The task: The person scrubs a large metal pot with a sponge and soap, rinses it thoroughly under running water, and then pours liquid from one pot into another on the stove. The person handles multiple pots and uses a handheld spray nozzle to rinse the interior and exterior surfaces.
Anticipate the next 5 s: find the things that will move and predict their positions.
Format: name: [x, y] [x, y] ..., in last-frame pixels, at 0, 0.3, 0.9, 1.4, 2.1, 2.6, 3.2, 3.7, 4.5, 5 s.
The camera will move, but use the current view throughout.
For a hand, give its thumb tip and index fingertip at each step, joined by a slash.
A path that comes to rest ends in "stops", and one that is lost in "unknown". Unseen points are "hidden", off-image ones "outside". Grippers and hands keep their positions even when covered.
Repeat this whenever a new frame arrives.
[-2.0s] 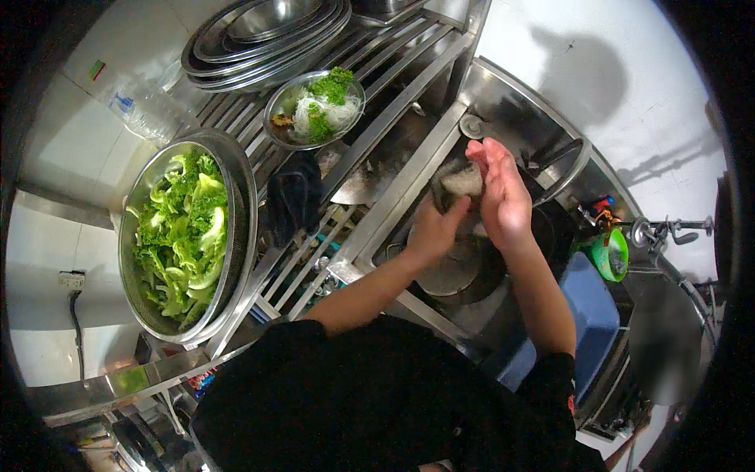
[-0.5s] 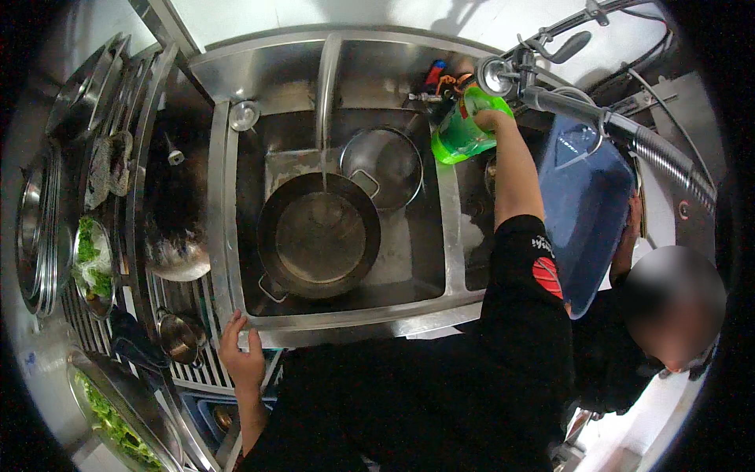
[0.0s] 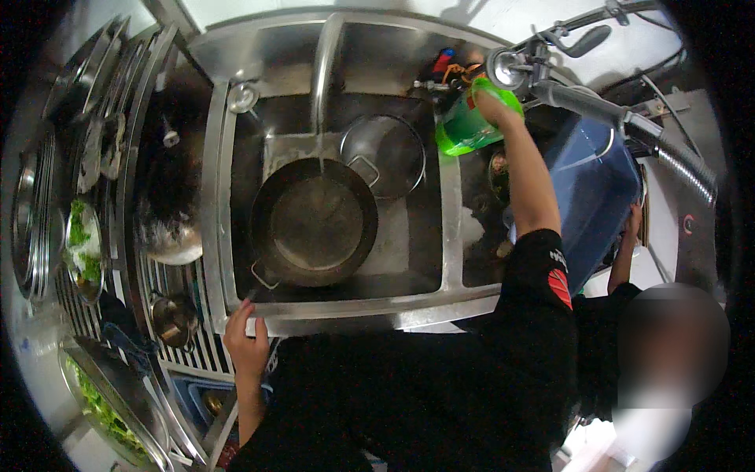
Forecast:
large dark two-handled pot: [314, 222] [314, 222] [314, 222] [333, 220] [337, 218] [333, 216] [322, 224] stops
yellow sponge: hidden [510, 104] [319, 198] [297, 239] hidden hidden [328, 273] [277, 211] [276, 194] [324, 165]
left hand: [258, 320]/[251, 308] [257, 320]/[250, 310] [237, 298]/[216, 284] stops
right hand: [473, 109]/[473, 102] [505, 111]/[502, 90] [327, 204]/[329, 183] [310, 253]/[307, 242] [362, 237]/[357, 232] [373, 250]/[374, 245] [313, 261]/[315, 261] [280, 189]/[269, 194] [297, 178]/[288, 179] [339, 194]/[342, 190]

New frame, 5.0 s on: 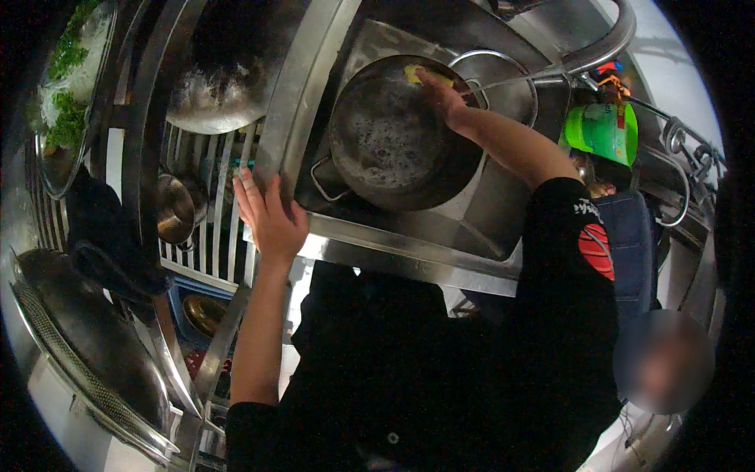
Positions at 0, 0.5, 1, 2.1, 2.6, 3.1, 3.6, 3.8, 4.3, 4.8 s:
yellow sponge: [422, 76] [347, 107] hidden [335, 144] [391, 203] [425, 204] [371, 198] [394, 69] [387, 66] [352, 67]
right hand: [428, 114]/[430, 110] [349, 113]/[351, 106] [369, 120]/[374, 107] [336, 164]/[333, 168] [378, 192]/[377, 199] [351, 186]/[347, 192] [332, 171]/[326, 182] [395, 64]/[378, 63] [378, 60]/[366, 63] [368, 55]/[359, 57]

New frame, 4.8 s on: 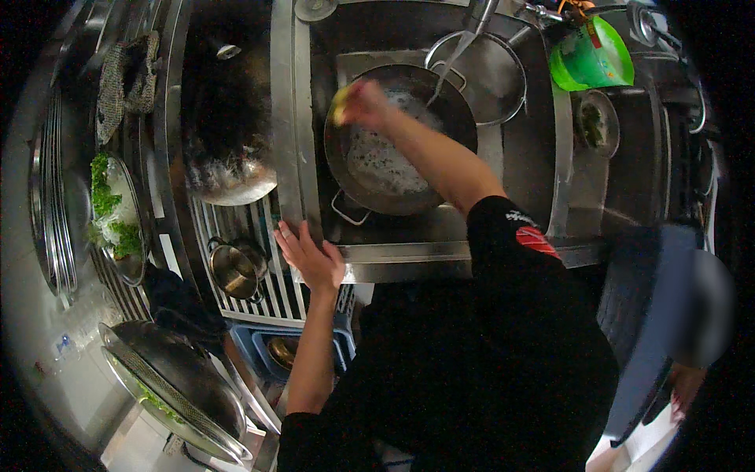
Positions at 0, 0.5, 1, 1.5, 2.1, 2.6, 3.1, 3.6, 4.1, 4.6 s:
large dark two-handled pot: [400, 139] [408, 143] [419, 143] [407, 144] [407, 144] [407, 144] [407, 144] [419, 139] [427, 136] [426, 138]
yellow sponge: [342, 106] [418, 84] [406, 97] [394, 109] [602, 40] hidden hidden hidden hidden hidden
dark scouring pad: hidden hidden hidden hidden hidden hidden [491, 101] [417, 84] [475, 145] [446, 198]
right hand: [351, 90]/[343, 96] [414, 95]/[413, 108] [368, 147]/[370, 133] [392, 123]/[398, 121] [604, 45]/[613, 48] [588, 47]/[586, 51] [504, 108]/[488, 91] [440, 121]/[426, 109] [475, 153]/[469, 145] [432, 182]/[420, 177]

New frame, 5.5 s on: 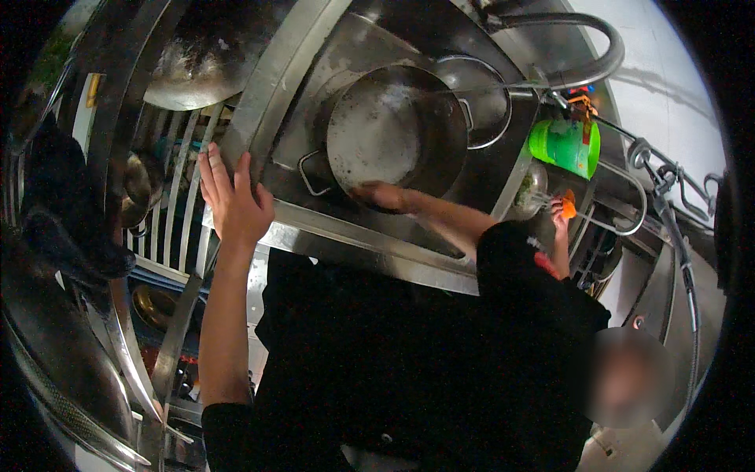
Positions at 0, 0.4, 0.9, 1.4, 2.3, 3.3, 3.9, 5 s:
large dark two-handled pot: [396, 138] [402, 143] [407, 150] [419, 159] [423, 162] [408, 135] [405, 132] [386, 127]
dark scouring pad: [362, 196] [390, 196] [399, 212] [462, 139] [362, 175] [339, 92] [337, 165] [353, 61]
left hand: [257, 182]/[245, 151] [256, 183]/[244, 151] [256, 183]/[245, 151] [256, 183]/[247, 150] [254, 187]/[240, 154] [255, 185]/[240, 154] [295, 160]/[288, 144] [286, 121]/[283, 128]
right hand: [372, 200]/[366, 190] [380, 174]/[378, 170] [420, 209]/[412, 209] [455, 155]/[446, 145] [359, 179]/[357, 173] [355, 72]/[348, 68] [326, 151]/[325, 139] [344, 60]/[331, 57]

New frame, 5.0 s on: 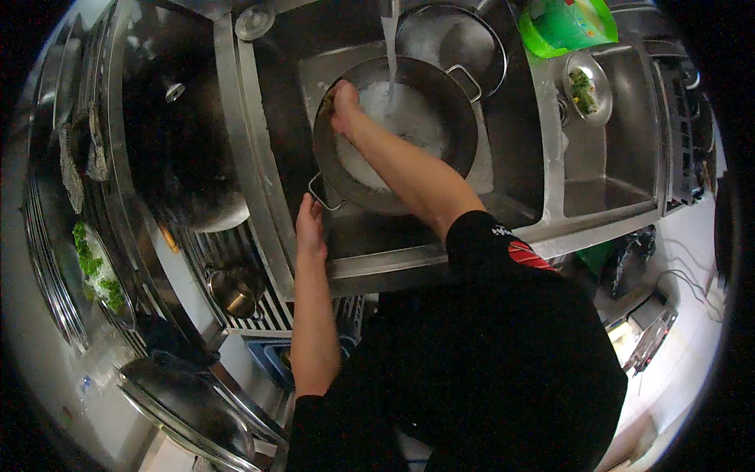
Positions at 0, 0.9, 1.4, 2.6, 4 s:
large dark two-handled pot: [395, 135] [395, 134] [397, 138] [405, 144] [415, 149]
dark scouring pad: [330, 100] [449, 111] [440, 75] [482, 146] [482, 158]
left hand: [306, 193]/[316, 193] [354, 193]/[311, 199] [354, 190]/[310, 197] [352, 181]/[313, 181] [359, 178]/[322, 175]
right hand: [321, 106]/[313, 111] [445, 121]/[443, 115] [462, 106]/[449, 94] [452, 151]/[439, 143] [472, 132]/[471, 125]

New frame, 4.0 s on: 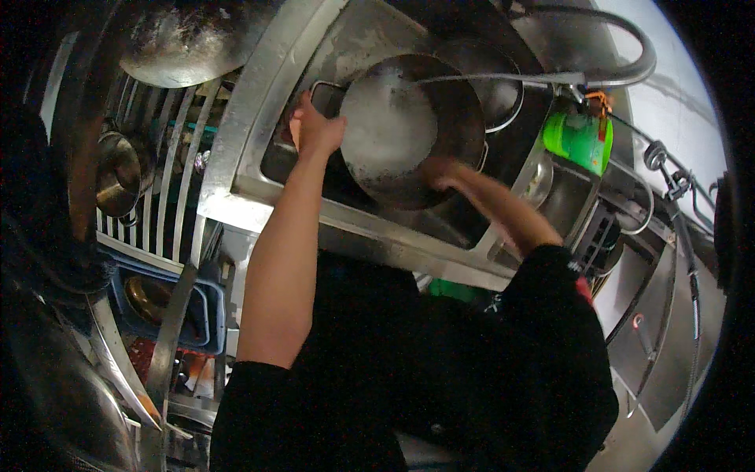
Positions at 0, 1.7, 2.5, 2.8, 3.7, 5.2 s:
large dark two-handled pot: [412, 131] [410, 128] [413, 131] [409, 133] [400, 130] [377, 130]
dark scouring pad: [429, 173] [332, 146] [357, 176] [452, 71] [362, 86] [344, 99]
left hand: [340, 120]/[302, 94] [337, 123]/[303, 95] [334, 104]/[309, 94] [313, 84]/[311, 94] [308, 96]/[302, 100] [294, 154]/[284, 133]
right hand: [438, 149]/[438, 143] [327, 142]/[317, 144] [351, 157]/[345, 158] [478, 57]/[456, 37] [356, 91]/[357, 80] [339, 102]/[340, 95]

